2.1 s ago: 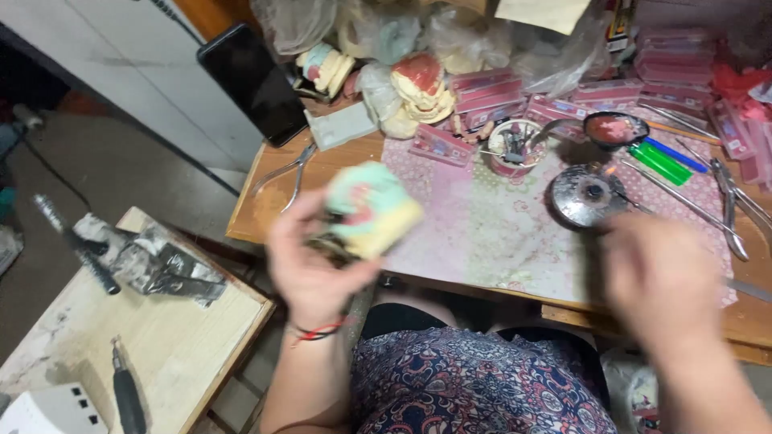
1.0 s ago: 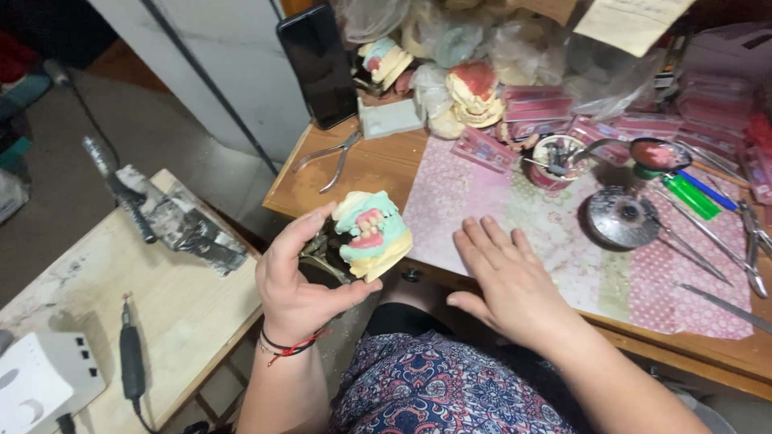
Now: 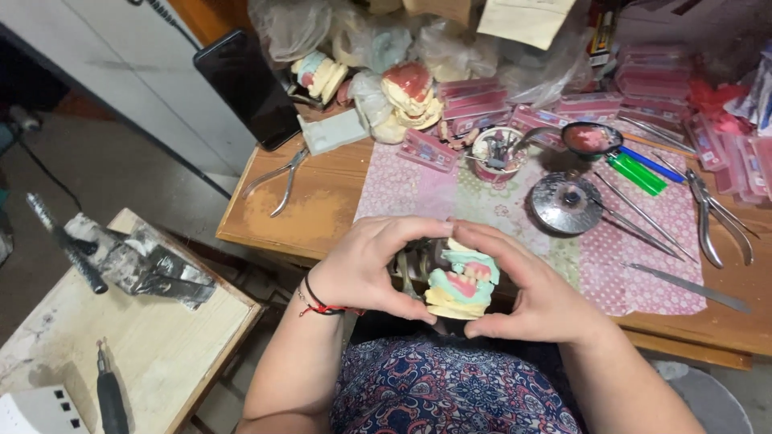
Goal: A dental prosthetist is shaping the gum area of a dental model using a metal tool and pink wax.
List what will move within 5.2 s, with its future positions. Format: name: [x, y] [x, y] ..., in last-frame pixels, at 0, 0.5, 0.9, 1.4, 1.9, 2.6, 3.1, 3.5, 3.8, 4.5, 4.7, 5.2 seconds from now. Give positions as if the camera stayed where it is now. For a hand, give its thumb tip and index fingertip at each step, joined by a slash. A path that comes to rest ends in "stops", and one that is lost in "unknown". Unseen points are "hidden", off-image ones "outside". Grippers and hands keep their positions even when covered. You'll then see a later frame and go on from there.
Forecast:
green and yellow dental model on a metal articulator: [456, 278] [498, 225] [468, 225] [492, 186] [494, 190] [497, 190] [494, 192] [491, 190] [489, 188] [493, 194] stops
slim metal wax carving tool: [638, 230] [638, 230] [638, 230] [648, 216] [648, 216] [631, 214] [666, 173] [656, 175] [661, 184] [635, 206] [607, 227] [595, 231]
left hand: [433, 322]/[445, 228] [497, 288]/[457, 225] [485, 267]/[440, 189] [513, 234]/[468, 137] [508, 236]/[476, 150] [514, 236]/[479, 155] [510, 238]/[480, 156] [511, 237]/[475, 154] [504, 234]/[471, 151] [513, 241]/[477, 157] [515, 247]/[479, 156] [519, 247]/[483, 156]
right hand: [469, 333]/[458, 235] [477, 276]/[532, 210] [575, 242]/[583, 221] [625, 245]/[643, 204] [668, 205]/[637, 203] [648, 210]/[627, 205] [676, 162]/[666, 164] [673, 171]/[658, 167] [674, 181]/[660, 174] [661, 206]/[644, 200] [638, 226]/[619, 218] [623, 232]/[606, 222]

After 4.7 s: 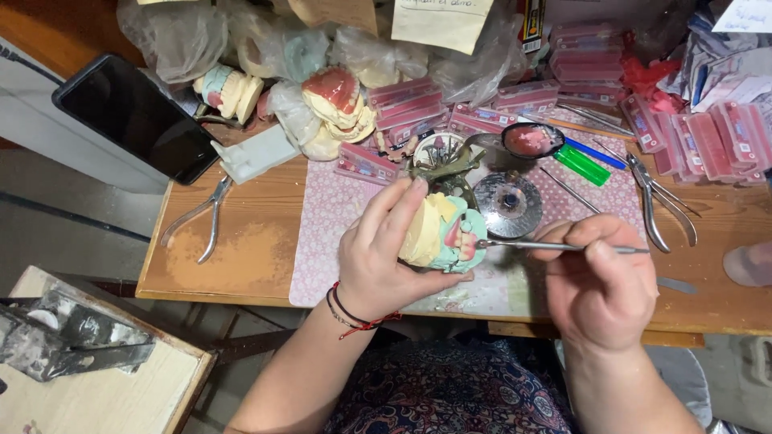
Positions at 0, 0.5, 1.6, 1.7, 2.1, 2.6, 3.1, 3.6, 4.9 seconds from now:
slim metal wax carving tool: [562, 247] [550, 250] [610, 212] [593, 209] [586, 209] [586, 209] [581, 248] [555, 260] [598, 218]
left hand: [471, 276]/[418, 187] [475, 279]/[422, 187] [468, 265]/[413, 182] [465, 263]/[410, 181] [467, 265]/[413, 181] [465, 257]/[418, 184] [469, 260]/[431, 193] [471, 263]/[427, 191] [470, 266]/[420, 184]
right hand: [593, 250]/[573, 241] [578, 255]/[560, 243] [605, 198]/[597, 200] [597, 200]/[589, 201] [594, 201]/[580, 200] [594, 201]/[579, 200] [602, 251]/[575, 242] [573, 274]/[553, 263] [631, 213]/[595, 209]

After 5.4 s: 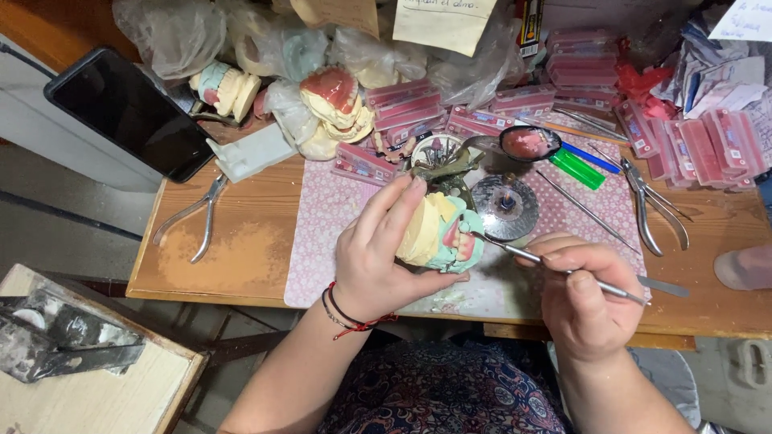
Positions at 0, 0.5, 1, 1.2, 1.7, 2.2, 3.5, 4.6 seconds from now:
slim metal wax carving tool: [561, 269] [544, 309] [499, 314] [493, 322] [610, 181] [567, 226] [562, 264] [587, 212]
left hand: [468, 275]/[420, 187] [466, 272]/[413, 184] [460, 264]/[400, 178] [457, 261]/[400, 177] [460, 265]/[398, 178] [466, 280]/[405, 180] [470, 287]/[408, 187] [463, 284]/[399, 183]
right hand: [575, 278]/[553, 265] [538, 327]/[527, 294] [482, 329]/[479, 296] [475, 337]/[474, 306] [625, 168]/[594, 169] [621, 221]/[581, 224] [587, 268]/[556, 261] [604, 198]/[575, 202]

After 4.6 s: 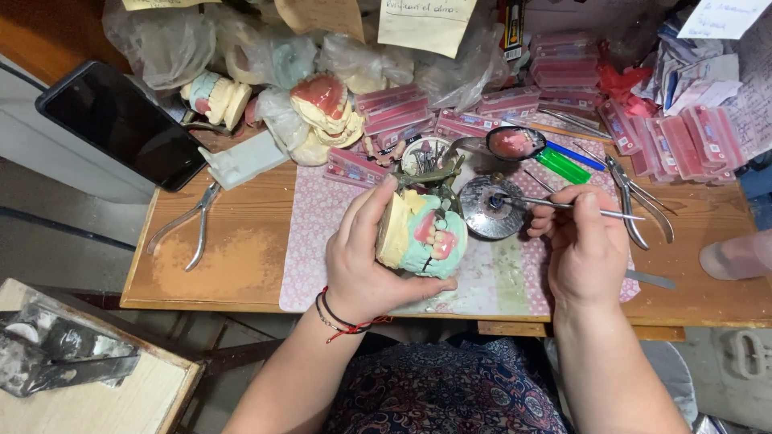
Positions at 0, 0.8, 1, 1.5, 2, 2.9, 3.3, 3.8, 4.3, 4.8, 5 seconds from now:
green and yellow dental model on a metal articulator: [422, 230] [425, 241] [426, 244] [428, 246] [429, 247] [431, 251] [431, 250] [430, 251] [434, 256] stops
slim metal wax carving tool: [572, 209] [588, 172] [588, 184] [554, 299] [551, 299] [571, 256] [562, 258] [564, 244] [535, 264] [540, 276] [543, 281]
left hand: [454, 282]/[388, 185] [456, 293]/[402, 188] [453, 295]/[405, 191] [459, 299]/[413, 194] [458, 302]/[414, 197] [458, 308]/[416, 198] [457, 308]/[417, 198] [454, 309]/[416, 198] [461, 320]/[410, 206] stops
right hand: [587, 194]/[560, 199] [600, 156]/[576, 161] [619, 175]/[590, 177] [565, 303]/[536, 293] [557, 309]/[531, 295] [572, 256]/[550, 256] [571, 254]/[542, 256] [574, 238]/[548, 239] [557, 249]/[530, 258] [564, 267]/[534, 272] [568, 274]/[538, 279]

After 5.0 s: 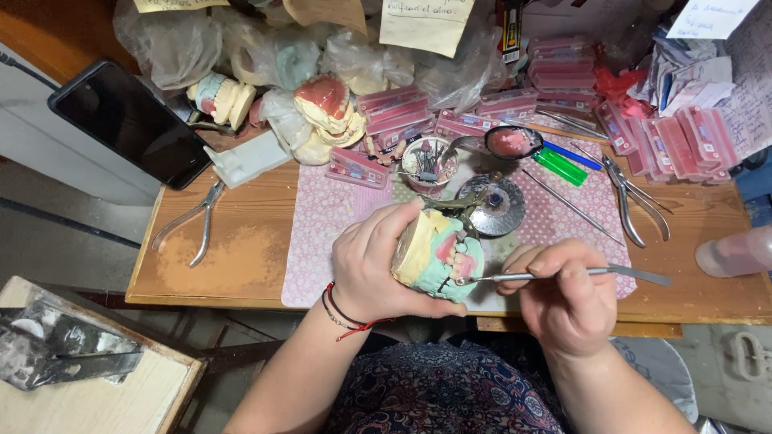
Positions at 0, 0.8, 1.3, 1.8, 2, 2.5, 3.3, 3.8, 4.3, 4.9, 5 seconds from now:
green and yellow dental model on a metal articulator: [438, 251] [436, 249] [429, 234] [430, 230] stops
slim metal wax carving tool: [542, 275] [578, 221] [561, 209] [563, 209] [564, 210] [563, 209] [531, 255] [533, 264] [522, 258] [520, 257] [523, 264]
left hand: [466, 312]/[414, 206] [464, 301]/[407, 209] [454, 268]/[397, 208] [451, 265]/[399, 203] [453, 266]/[402, 203] [453, 267]/[401, 200] [458, 271]/[402, 195] [457, 272]/[399, 194] stops
right hand: [567, 268]/[537, 273] [601, 206]/[569, 213] [578, 199]/[549, 199] [581, 200]/[551, 201] [579, 200]/[551, 200] [578, 201]/[550, 200] [552, 255]/[527, 253] [547, 268]/[526, 262] [542, 257]/[521, 258] [542, 261]/[515, 248] [541, 279]/[518, 256]

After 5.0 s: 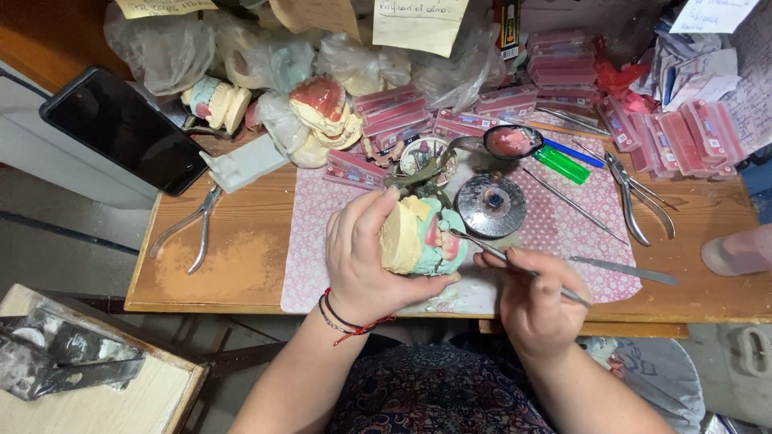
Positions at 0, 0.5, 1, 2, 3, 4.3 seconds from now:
green and yellow dental model on a metal articulator: [423, 231] [422, 226] [419, 225] [415, 221] [430, 268] [362, 236]
slim metal wax carving tool: [521, 268] [515, 300] [492, 290] [578, 194] [503, 258] [479, 309]
left hand: [458, 274]/[390, 195] [455, 267]/[386, 192] [453, 264]/[382, 190] [445, 262]/[377, 188] [455, 316]/[398, 217] [340, 226]/[370, 196]
right hand: [540, 284]/[516, 260] [516, 327]/[501, 283] [478, 314]/[483, 273] [576, 187]/[566, 180] [461, 318]/[503, 283] [427, 352]/[460, 296]

